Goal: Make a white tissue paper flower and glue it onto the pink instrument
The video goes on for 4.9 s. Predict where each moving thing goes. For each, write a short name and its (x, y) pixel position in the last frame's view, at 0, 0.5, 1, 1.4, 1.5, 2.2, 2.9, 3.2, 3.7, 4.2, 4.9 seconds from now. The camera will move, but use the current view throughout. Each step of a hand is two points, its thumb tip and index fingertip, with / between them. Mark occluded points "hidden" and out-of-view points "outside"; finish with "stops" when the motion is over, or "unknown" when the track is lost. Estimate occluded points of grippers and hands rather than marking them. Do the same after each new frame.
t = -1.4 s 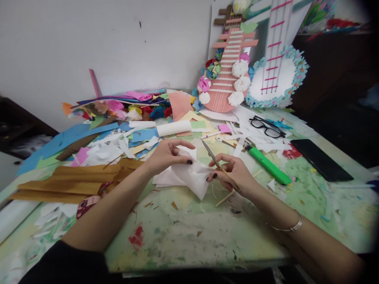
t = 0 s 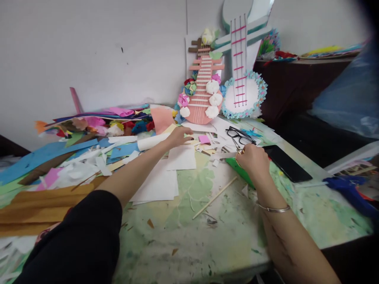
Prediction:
gold-handled scissors: (240, 151) (241, 146) (188, 185) (191, 179) (191, 178) (181, 197) (193, 189) (194, 192) (193, 194) (193, 189) (193, 188)
white tissue paper sheet: (159, 185) (161, 184) (161, 179) (162, 179) (162, 177) (159, 183) (168, 190) stops
left hand: (191, 139)/(192, 137) (160, 178)/(161, 168) (153, 197)/(158, 196) (157, 196)/(162, 195) (156, 195)/(161, 196) (153, 204)/(158, 205) (155, 212)/(161, 216) (155, 215)/(152, 221) (150, 215)/(155, 214) (146, 213)/(144, 218) (146, 215)/(143, 217)
right hand: (241, 156)/(244, 154) (239, 153)/(241, 148) (182, 195)/(183, 188) (187, 186)/(189, 185) (187, 187)/(189, 186) (172, 210)/(170, 193) (194, 200)/(192, 200) (194, 202)/(196, 204) (193, 203)/(190, 204) (191, 198)/(196, 199) (191, 200)/(194, 198)

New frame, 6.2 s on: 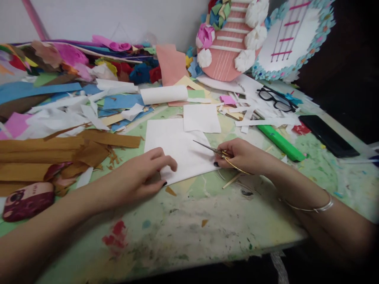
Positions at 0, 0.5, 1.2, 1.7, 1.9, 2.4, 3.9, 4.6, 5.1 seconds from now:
left hand: (162, 179)/(172, 173) (167, 186)/(180, 184) (179, 193)/(185, 190) (188, 193)/(197, 178) (191, 191)/(201, 175) (205, 198)/(214, 169) (171, 204)/(179, 187) (162, 202)/(165, 194) (179, 186)/(187, 179)

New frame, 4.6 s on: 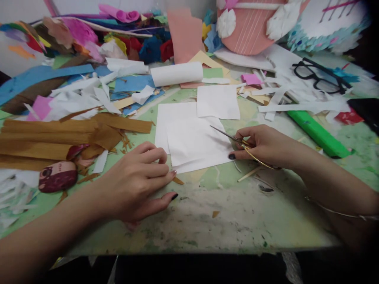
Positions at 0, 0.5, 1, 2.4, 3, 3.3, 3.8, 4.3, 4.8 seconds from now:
gold-handled scissors: (242, 143) (240, 142) (239, 142) (240, 143) (256, 132) (252, 131) (254, 132) (270, 123) (293, 110)
white tissue paper sheet: (197, 142) (198, 142) (199, 142) (200, 144) (210, 139) (214, 136) (217, 142) (207, 143) (220, 112)
left hand: (173, 189)/(176, 182) (191, 175)/(199, 169) (198, 182)/(207, 172) (192, 182)/(205, 181) (215, 187)/(233, 164) (225, 185)/(239, 160) (220, 165)/(230, 154) (204, 166)/(189, 167) (226, 78)/(213, 74)
right hand: (232, 155)/(237, 151) (231, 156)/(234, 149) (231, 155)/(233, 148) (231, 155)/(235, 150) (237, 140)/(249, 143) (235, 136)/(248, 141) (246, 146)/(246, 145) unknown

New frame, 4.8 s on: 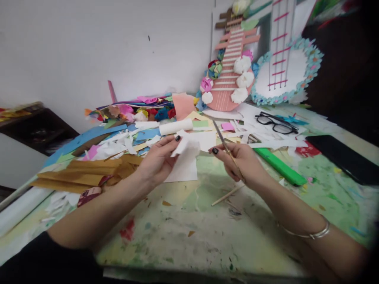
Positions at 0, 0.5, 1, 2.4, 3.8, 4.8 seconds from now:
gold-handled scissors: (228, 151) (221, 154) (220, 160) (208, 170) (210, 170) (210, 165)
white tissue paper sheet: (184, 155) (198, 162) (186, 167) (166, 142) (178, 157) (178, 155)
left hand: (184, 140)/(179, 137) (210, 158)/(208, 155) (196, 149)/(197, 136) (158, 120)/(159, 120) (170, 137)/(169, 138) (173, 136)/(172, 135)
right hand: (213, 148)/(212, 155) (203, 166)/(209, 168) (205, 170)/(214, 177) (210, 172)/(194, 180) (215, 175)/(196, 182) (212, 167)/(197, 177)

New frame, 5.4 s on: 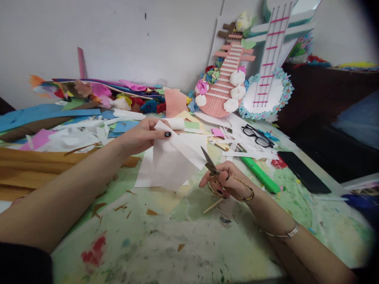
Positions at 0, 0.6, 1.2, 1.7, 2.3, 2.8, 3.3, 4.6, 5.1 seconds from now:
gold-handled scissors: (214, 173) (214, 171) (213, 173) (212, 174) (213, 176) (213, 177) (213, 177) (208, 186) (207, 186)
white tissue paper sheet: (176, 156) (175, 153) (175, 153) (175, 155) (176, 157) (176, 159) (176, 161) (180, 179) (179, 181)
left hand: (172, 136)/(170, 135) (170, 135)/(166, 134) (168, 136)/(164, 134) (169, 138)/(166, 135) (169, 142)/(166, 139) (166, 145)/(165, 141) (168, 147)/(177, 136) (189, 173)/(190, 177) (188, 173)/(188, 179)
right hand: (218, 176)/(201, 187) (218, 177)/(203, 187) (219, 180)/(204, 189) (218, 183)/(202, 191) (225, 183)/(201, 194) (225, 182)/(200, 195) (219, 184)/(200, 192) (210, 203)/(203, 204) (205, 207)/(199, 201)

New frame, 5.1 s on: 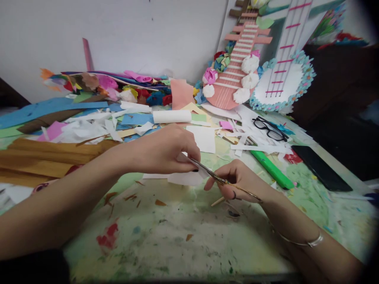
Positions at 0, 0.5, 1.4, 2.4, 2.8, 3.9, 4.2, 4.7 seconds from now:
gold-handled scissors: (217, 179) (217, 180) (221, 177) (223, 183) stops
white tissue paper sheet: (188, 174) (189, 178) (191, 168) (188, 177) (189, 180) (190, 182) stops
left hand: (197, 166)/(198, 172) (199, 169)/(200, 174) (192, 161)/(193, 161) (191, 169)/(194, 167) (192, 170)/(193, 170) (199, 170)/(193, 175) stops
right hand: (216, 200)/(208, 194) (221, 196)/(213, 198) (214, 200)/(216, 178) (221, 200)/(207, 174) (217, 198)/(206, 175) (218, 203)/(208, 177) stops

